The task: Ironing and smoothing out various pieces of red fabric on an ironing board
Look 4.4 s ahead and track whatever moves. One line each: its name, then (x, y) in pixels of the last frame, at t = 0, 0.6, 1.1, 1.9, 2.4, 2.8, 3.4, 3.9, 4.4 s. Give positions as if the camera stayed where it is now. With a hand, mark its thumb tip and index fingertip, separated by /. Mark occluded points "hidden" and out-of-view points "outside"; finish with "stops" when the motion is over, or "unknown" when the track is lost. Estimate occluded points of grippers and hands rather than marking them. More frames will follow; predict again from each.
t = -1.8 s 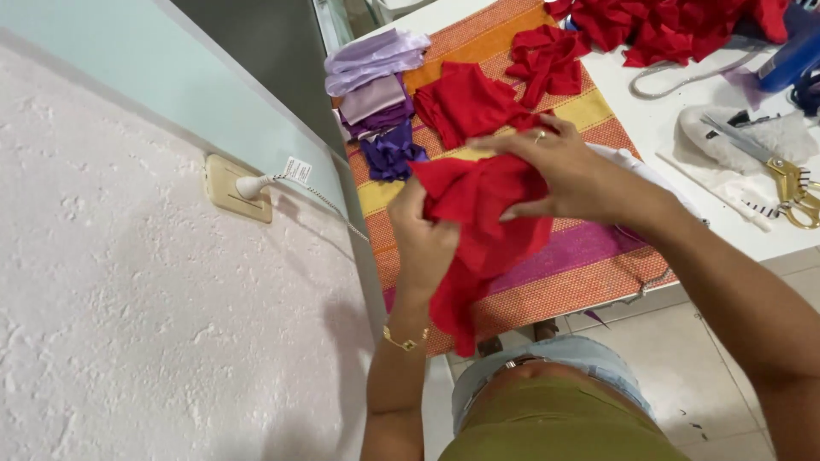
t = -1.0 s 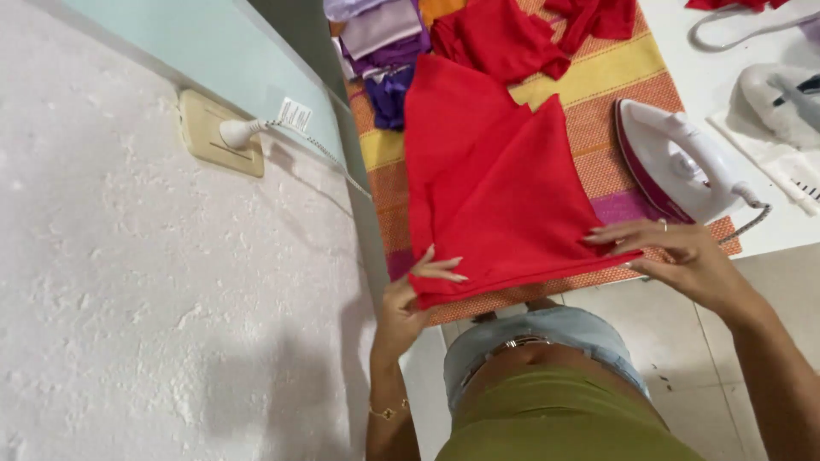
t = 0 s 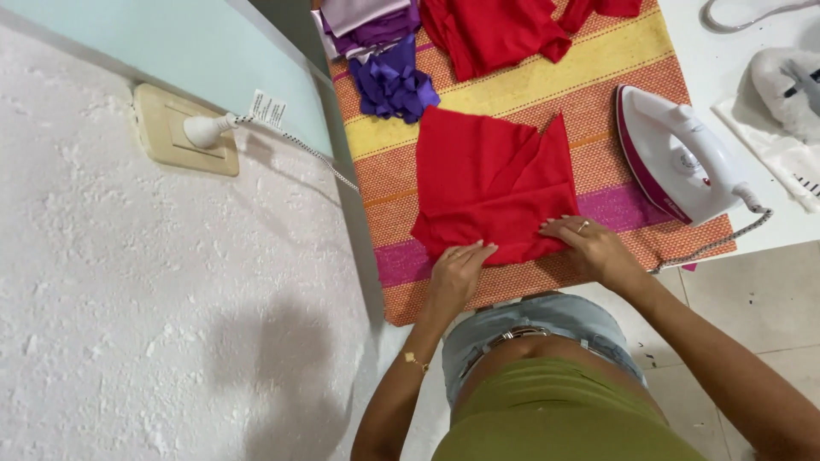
small red fabric piece: (497, 190) (508, 200) (517, 169) (482, 5) (494, 12) stops
long pointed red fabric piece: hidden hidden hidden hidden outside outside outside outside (344, 146)
left hand: (478, 261)/(497, 251) (516, 252)/(501, 204) (500, 177)/(496, 142) (474, 20)/outside (504, 14)/outside outside unknown
right hand: (567, 242)/(546, 235) (544, 212)/(578, 195) (565, 204)/(602, 153) outside outside outside outside (735, 9)/outside (569, 62)/(566, 36)

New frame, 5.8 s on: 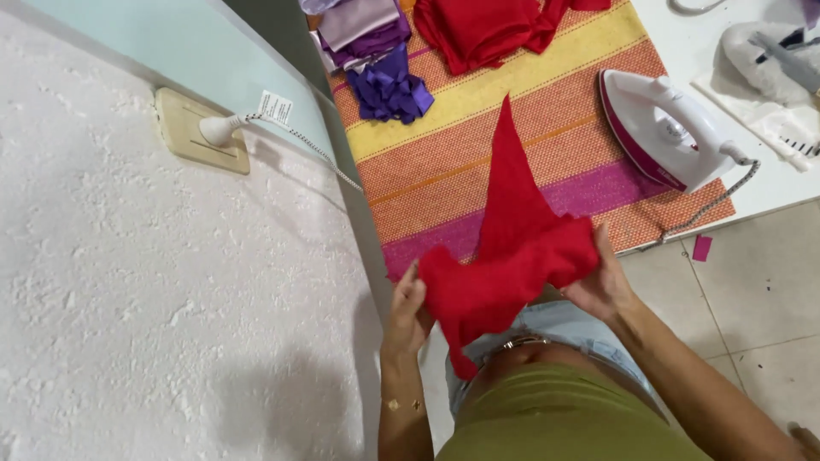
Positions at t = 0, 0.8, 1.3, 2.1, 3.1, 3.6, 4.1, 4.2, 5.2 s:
long pointed red fabric piece: (506, 262) (438, 328) (449, 215) stops
white and magenta clothes iron: (662, 131) (662, 131) (662, 131) (756, 139) (595, 157) (486, 181) (484, 193) (469, 172) (490, 162)
left hand: (419, 282)/(427, 259) (339, 339)/(358, 316) (365, 196)/(364, 190) (609, 180)/(656, 138) (462, 210)/(438, 186) (427, 208)/(414, 185) (422, 206)/(405, 185) (422, 206)/(404, 185) (431, 202)/(419, 175)
right hand: (606, 217)/(555, 222) (558, 276)/(553, 279) (576, 164)/(573, 151) (757, 139)/(788, 142) (588, 163)/(604, 158) (468, 184)/(494, 172) (464, 190)/(492, 184) (451, 175)/(481, 171) (469, 150)/(498, 154)

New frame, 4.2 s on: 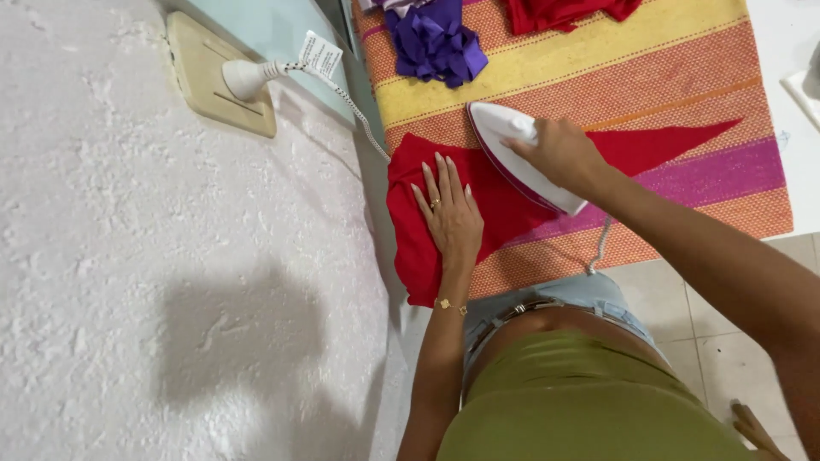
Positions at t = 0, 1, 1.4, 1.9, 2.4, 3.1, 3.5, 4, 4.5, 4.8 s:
white and magenta clothes iron: (525, 154) (552, 144) (632, 152) (647, 162) (629, 151) (628, 178) (638, 180) (706, 158) (725, 159) (736, 172)
left hand: (468, 187)/(451, 161) (479, 184)/(471, 152) (482, 183)/(472, 150) (566, 171)/(557, 136) (563, 171)/(557, 135) (557, 175)/(559, 143) stops
right hand: (507, 156)/(538, 153) (531, 128)/(560, 136) (611, 132)/(639, 151) (624, 143)/(644, 163) (606, 130)/(633, 150) (609, 167)/(633, 181) (619, 168)/(643, 184) (698, 134)/(701, 163) (713, 127)/(721, 173) (728, 139)/(734, 185)

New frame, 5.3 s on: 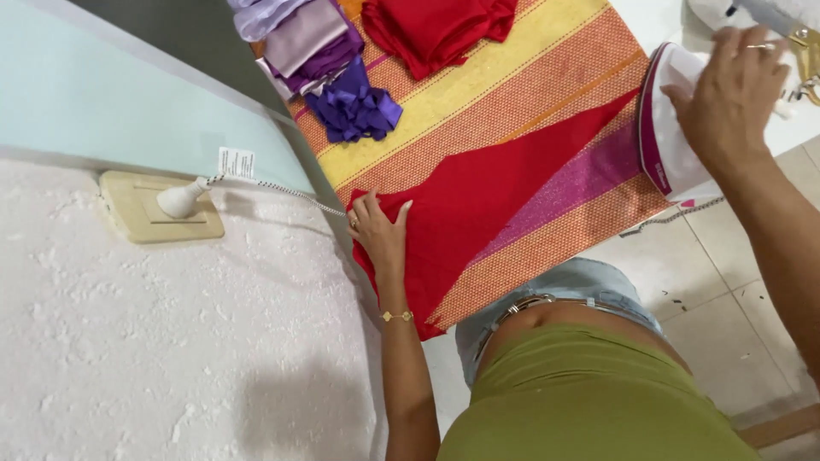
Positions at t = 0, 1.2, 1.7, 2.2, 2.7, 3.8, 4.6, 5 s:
long pointed red fabric piece: (455, 215) (559, 140) (542, 149) (506, 183) (477, 198) stops
white and magenta clothes iron: (679, 124) (679, 124) (732, 154) (577, 145) (511, 131) (485, 186) (413, 196) (400, 189)
left hand: (409, 201)/(376, 189) (419, 219)/(381, 224) (415, 188)/(413, 196) (402, 186)/(384, 194) (386, 182)/(377, 187) (360, 180)/(355, 186) (327, 214)/(311, 198) (332, 277)/(319, 260)
right hand: (664, 88)/(724, 39) (676, 51)/(711, 30) (725, 154)/(752, 162) (570, 155)/(590, 146) (496, 134)/(527, 128) (481, 204)/(486, 181) (391, 205)/(411, 185) (379, 197)/(402, 181)

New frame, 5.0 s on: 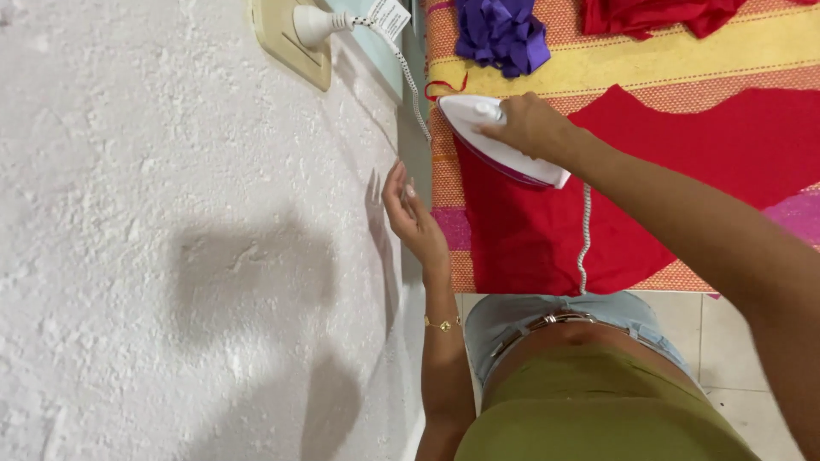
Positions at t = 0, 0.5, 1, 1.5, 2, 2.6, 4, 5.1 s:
white and magenta clothes iron: (500, 138) (503, 190) (501, 193) (582, 197) (597, 172) (610, 161) (726, 151) (798, 162)
left hand: (403, 189)/(397, 166) (393, 187)/(385, 164) (388, 186)/(380, 161) (508, 152)/(502, 123) (520, 153)/(507, 122) (521, 154)/(508, 124) (585, 163)/(583, 125) (581, 163)/(579, 127)
right hand: (476, 134)/(503, 131) (480, 194)/(505, 181) (475, 197)/(502, 186) (569, 197)/(590, 188) (583, 163)/(609, 157) (595, 144)/(621, 156) (720, 114)/(732, 147) (803, 119)/(803, 180)

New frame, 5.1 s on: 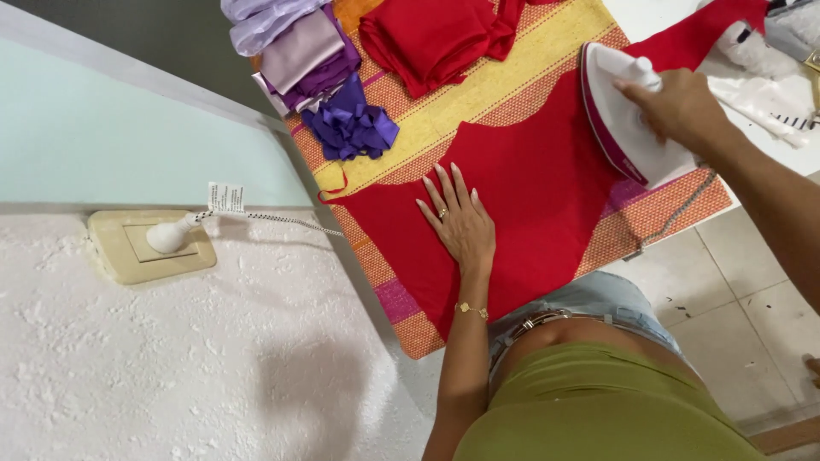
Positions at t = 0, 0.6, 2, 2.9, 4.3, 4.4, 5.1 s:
white and magenta clothes iron: (635, 113) (642, 115) (562, 260) (508, 271) (476, 308) (459, 282) (618, 206)
left hand: (473, 192)/(452, 166) (474, 193)/(452, 167) (485, 317)/(465, 311) (472, 338)/(475, 324) (466, 328)/(468, 323) (464, 333)/(468, 330) (494, 337)/(496, 327)
right hand: (617, 80)/(649, 124) (624, 81)/(658, 128) (566, 284)/(566, 246) (502, 288)/(520, 261) (465, 323)/(483, 295) (456, 302)/(468, 268) (593, 196)/(643, 214)

